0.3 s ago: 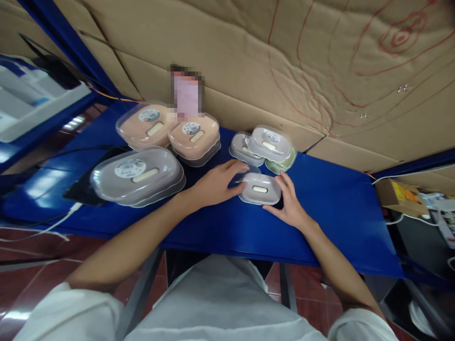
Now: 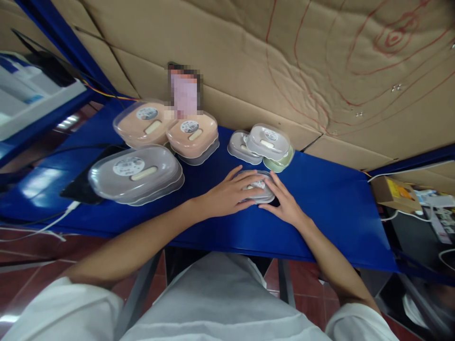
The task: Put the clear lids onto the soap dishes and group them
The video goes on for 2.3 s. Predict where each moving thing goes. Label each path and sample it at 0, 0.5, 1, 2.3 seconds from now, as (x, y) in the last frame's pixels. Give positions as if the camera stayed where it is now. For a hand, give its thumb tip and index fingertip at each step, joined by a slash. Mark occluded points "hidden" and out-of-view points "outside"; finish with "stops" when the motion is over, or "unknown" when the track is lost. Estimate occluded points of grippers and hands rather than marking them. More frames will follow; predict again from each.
grey and white soap dish: (257, 189) (257, 188) (254, 187) (243, 188)
clear lid with round sticker: (256, 185) (257, 184) (253, 184) (244, 185)
small grey lidded soap dish: (268, 141) (268, 141) (268, 141) (306, 172)
left hand: (253, 201)/(263, 195) (251, 201)/(260, 180) (239, 197)/(254, 179) (252, 146)/(253, 138)
right hand: (260, 206)/(265, 179) (265, 203)/(273, 179) (282, 180)/(289, 156) (310, 166)/(309, 158)

